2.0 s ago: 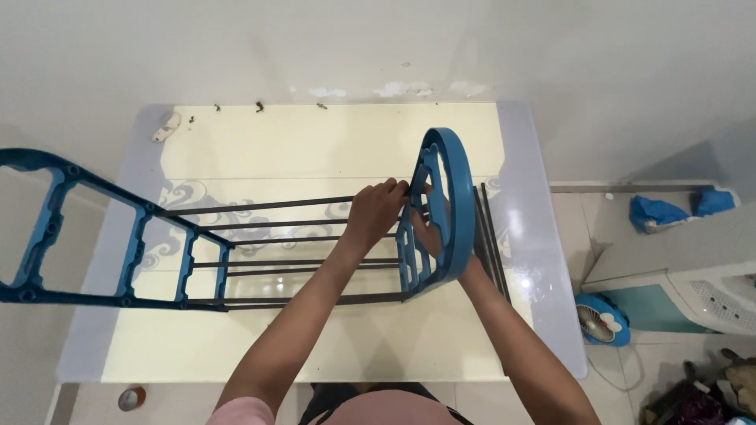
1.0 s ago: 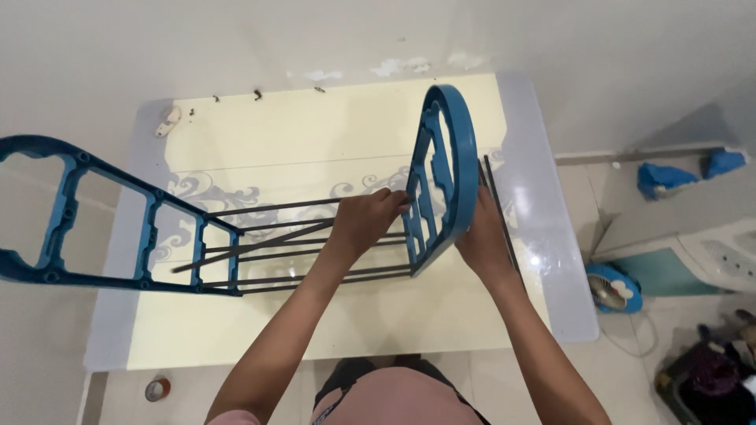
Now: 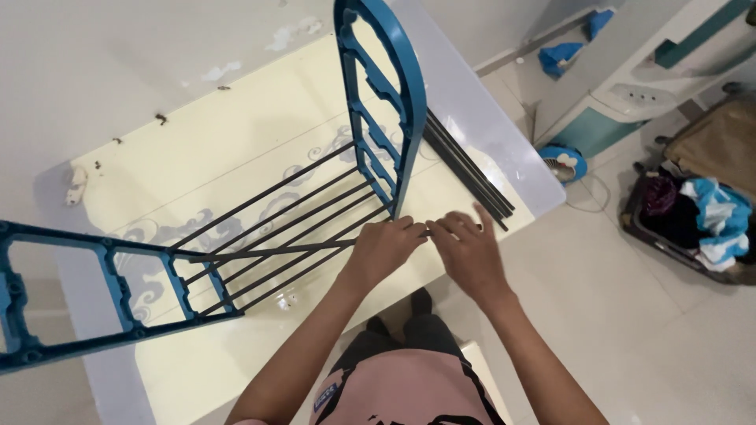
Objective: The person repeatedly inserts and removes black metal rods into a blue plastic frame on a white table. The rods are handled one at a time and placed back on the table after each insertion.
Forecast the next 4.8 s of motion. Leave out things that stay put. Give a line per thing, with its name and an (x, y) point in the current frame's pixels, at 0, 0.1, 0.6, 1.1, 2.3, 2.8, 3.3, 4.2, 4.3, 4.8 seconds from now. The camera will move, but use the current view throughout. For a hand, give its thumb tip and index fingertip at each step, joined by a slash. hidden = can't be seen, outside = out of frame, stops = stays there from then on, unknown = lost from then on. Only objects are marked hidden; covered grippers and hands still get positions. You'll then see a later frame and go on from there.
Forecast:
black metal rod: (334, 244) (353, 242) (406, 241) (499, 227) (489, 158) (469, 155) (472, 148) (468, 135) stops
left hand: (423, 240)/(416, 232) (424, 244)/(418, 235) (435, 247)/(426, 239) (476, 234)/(472, 227) (457, 168)/(458, 153) (448, 183)/(448, 166) (451, 187)/(448, 169) (424, 234)/(421, 215) (404, 246)/(400, 225) (292, 302)/(282, 285)
right hand: (441, 237)/(436, 225) (443, 240)/(436, 229) (447, 248)/(444, 233) (525, 233)/(521, 223) (507, 182)/(506, 175) (479, 178)/(479, 172) (480, 177)/(479, 166) (437, 224)/(433, 206) (420, 232)/(415, 215) (315, 279)/(304, 265)

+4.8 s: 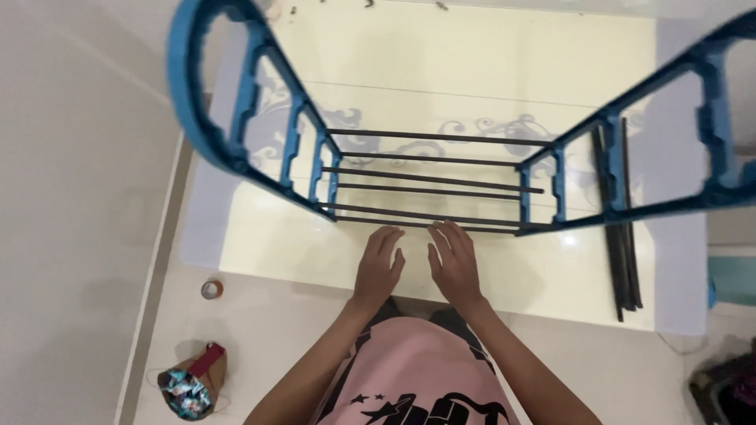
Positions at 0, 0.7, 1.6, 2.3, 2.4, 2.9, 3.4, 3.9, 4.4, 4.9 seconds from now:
left hand: (399, 252)/(401, 232) (326, 222)/(314, 209) (354, 227)/(348, 217) (475, 226)/(478, 215) (489, 227)/(492, 218) (538, 228)/(536, 219) (536, 228)/(530, 220) (546, 229)/(532, 224) (529, 230)/(529, 227) (485, 232)/(482, 228)
right hand: (431, 247)/(432, 228) (390, 216)/(378, 201) (398, 222)/(393, 202) (497, 239)/(501, 222) (515, 241)/(521, 231) (556, 223)/(562, 216) (554, 223)/(561, 217) (562, 221)/(567, 213) (550, 227)/(556, 221) (548, 232)/(537, 235)

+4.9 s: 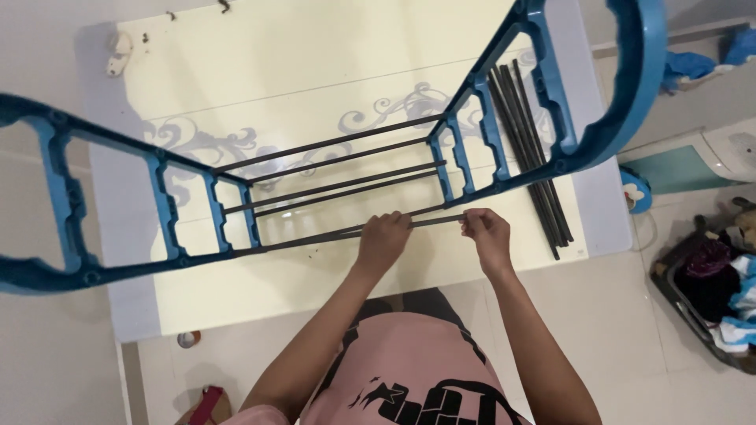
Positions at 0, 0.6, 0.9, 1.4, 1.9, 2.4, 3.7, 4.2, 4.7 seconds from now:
black metal rod: (352, 235) (352, 237) (350, 236) (357, 230) (366, 235) (381, 238) (421, 254) (496, 259) (587, 264)
left hand: (408, 228)/(404, 224) (353, 238)/(353, 235) (318, 244)/(317, 236) (253, 271)/(238, 265) (248, 255)/(232, 244) (252, 257)/(235, 246) (333, 258)/(329, 253) (456, 260)/(455, 258) (525, 248)/(537, 247)
right hand: (470, 211)/(462, 215) (405, 243)/(405, 225) (343, 247)/(335, 231) (287, 247)/(279, 237) (259, 251)/(262, 244) (266, 254)/(274, 250) (417, 258)/(422, 253) (496, 265)/(500, 257) (607, 276)/(612, 267)

